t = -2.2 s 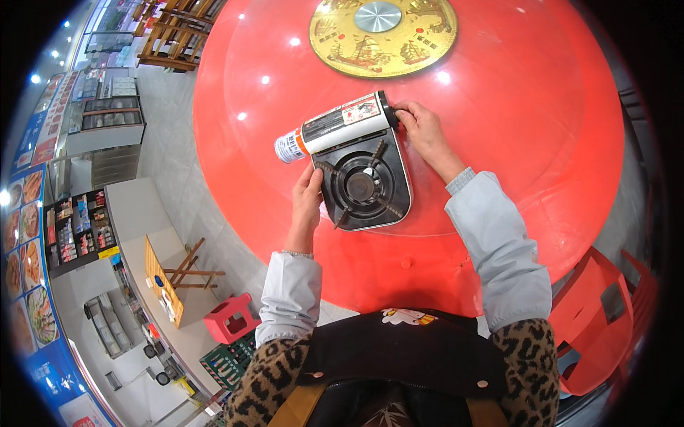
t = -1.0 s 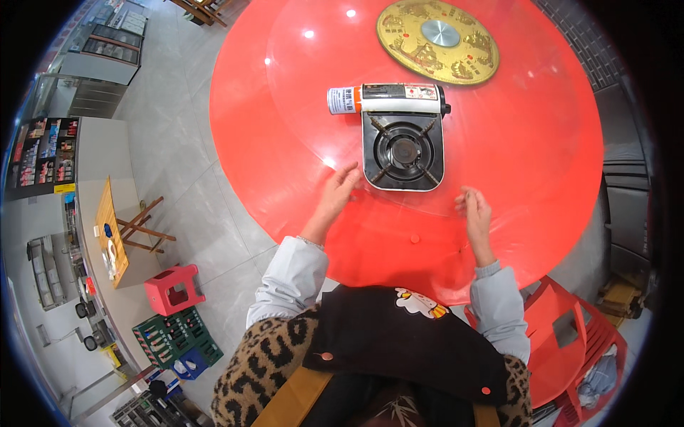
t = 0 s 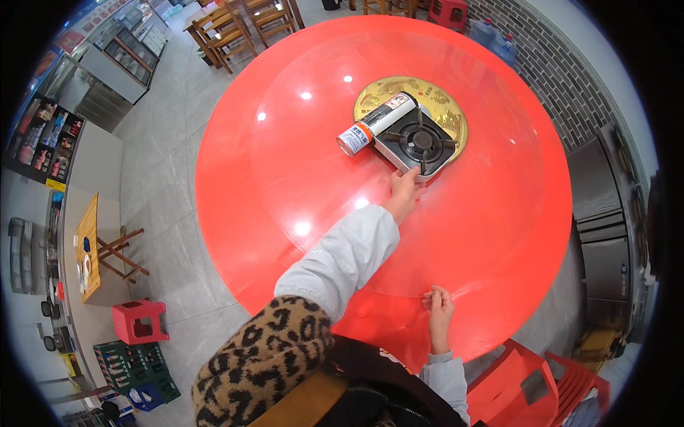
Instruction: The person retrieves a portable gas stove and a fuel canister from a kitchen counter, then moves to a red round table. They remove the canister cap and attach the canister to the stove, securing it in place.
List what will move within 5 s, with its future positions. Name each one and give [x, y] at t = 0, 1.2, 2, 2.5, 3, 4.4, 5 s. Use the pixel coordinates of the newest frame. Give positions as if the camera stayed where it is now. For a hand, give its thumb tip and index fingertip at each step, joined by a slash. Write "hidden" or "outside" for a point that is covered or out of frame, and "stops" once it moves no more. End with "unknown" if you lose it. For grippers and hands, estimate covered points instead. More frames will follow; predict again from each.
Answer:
portable gas stove: [409, 136] [415, 122] [422, 127] [422, 127] [419, 135] [409, 145] [407, 147]
orange and white fuel canister: [362, 133] [378, 141] [406, 161] [405, 160] [421, 169] [418, 163] [412, 159]
left hand: [417, 166]/[411, 168] [381, 116]/[369, 128] [397, 134]/[381, 140] [403, 129]/[380, 130] [389, 142]/[365, 133] [373, 138]/[378, 146] [372, 140]/[377, 149]
right hand: [437, 290]/[431, 286] [438, 280]/[435, 275] [434, 278]/[431, 273] [430, 247]/[433, 237] [441, 194]/[455, 187] [463, 180]/[454, 180] [462, 183]/[454, 179]

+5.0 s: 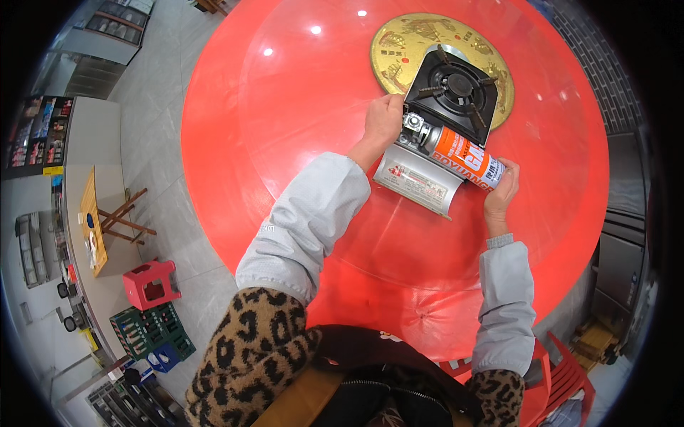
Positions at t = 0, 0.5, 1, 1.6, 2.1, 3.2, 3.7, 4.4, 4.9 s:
orange and white fuel canister: [465, 156] [463, 158] [459, 167] [458, 184] [458, 184] [458, 184] [458, 184] [485, 182] [479, 175]
left hand: [397, 95]/[401, 106] [398, 94]/[401, 100] [387, 81]/[390, 90] [347, 160]/[358, 133] [370, 182]/[364, 140] [401, 123]/[365, 92] [407, 117]/[388, 90] [376, 103]/[386, 100] [381, 110]/[393, 97]
right hand: [509, 170]/[499, 161] [508, 171]/[498, 160] [511, 172]/[512, 155] [519, 195]/[518, 183] [520, 195]/[519, 184] [517, 200]/[515, 189] [515, 188]/[513, 179] [507, 167]/[501, 155] [509, 165]/[499, 157]

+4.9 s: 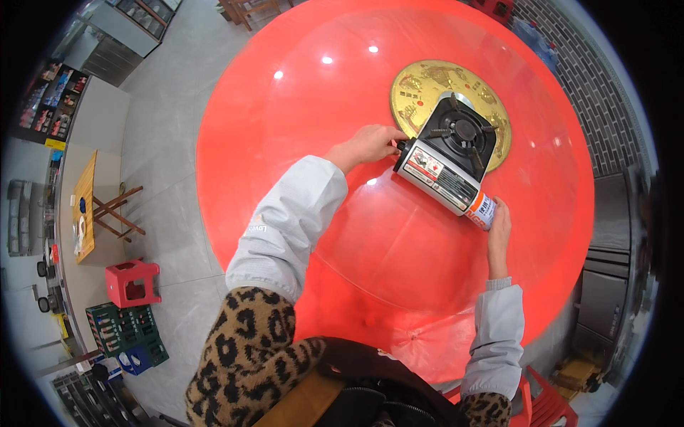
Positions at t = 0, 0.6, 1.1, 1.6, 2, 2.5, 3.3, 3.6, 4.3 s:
left hand: [395, 147]/[406, 137] [399, 149]/[402, 141] [395, 146]/[401, 138] [395, 146]/[401, 137] [394, 146]/[402, 135] [384, 141]/[386, 126] [351, 219]/[354, 207] [351, 297]/[357, 290] [314, 306]/[316, 297]
right hand: [501, 205]/[493, 198] [500, 202]/[490, 198] [498, 202]/[490, 197] [498, 203]/[489, 196] [498, 202]/[487, 197] [512, 220]/[506, 210] [403, 314]/[404, 307] [362, 319]/[366, 309] [472, 228]/[492, 219]

